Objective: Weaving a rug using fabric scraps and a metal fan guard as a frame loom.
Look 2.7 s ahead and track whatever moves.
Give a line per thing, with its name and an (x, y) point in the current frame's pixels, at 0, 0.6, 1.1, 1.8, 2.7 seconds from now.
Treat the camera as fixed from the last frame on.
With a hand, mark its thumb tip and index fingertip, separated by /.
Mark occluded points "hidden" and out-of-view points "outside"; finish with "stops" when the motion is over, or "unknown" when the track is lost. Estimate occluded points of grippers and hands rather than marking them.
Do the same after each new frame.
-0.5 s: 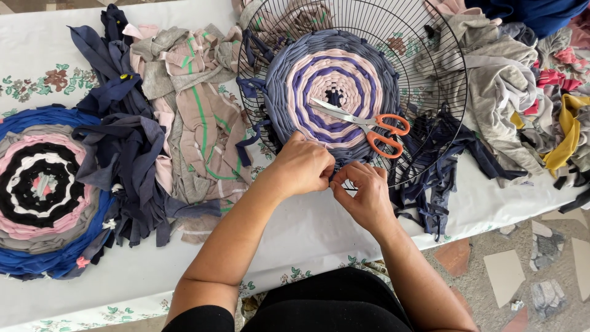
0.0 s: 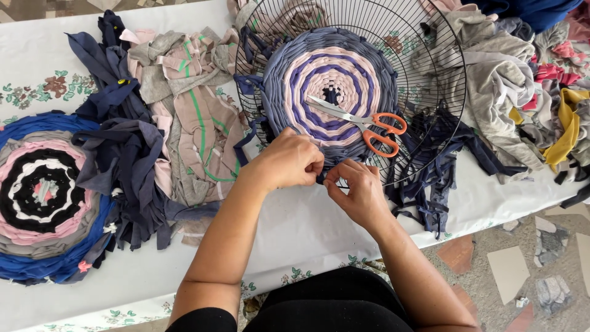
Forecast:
right hand: (327, 185)/(334, 182) (328, 180)/(327, 179) (334, 178)/(337, 173) (319, 186)/(323, 166) (359, 156)/(351, 168)

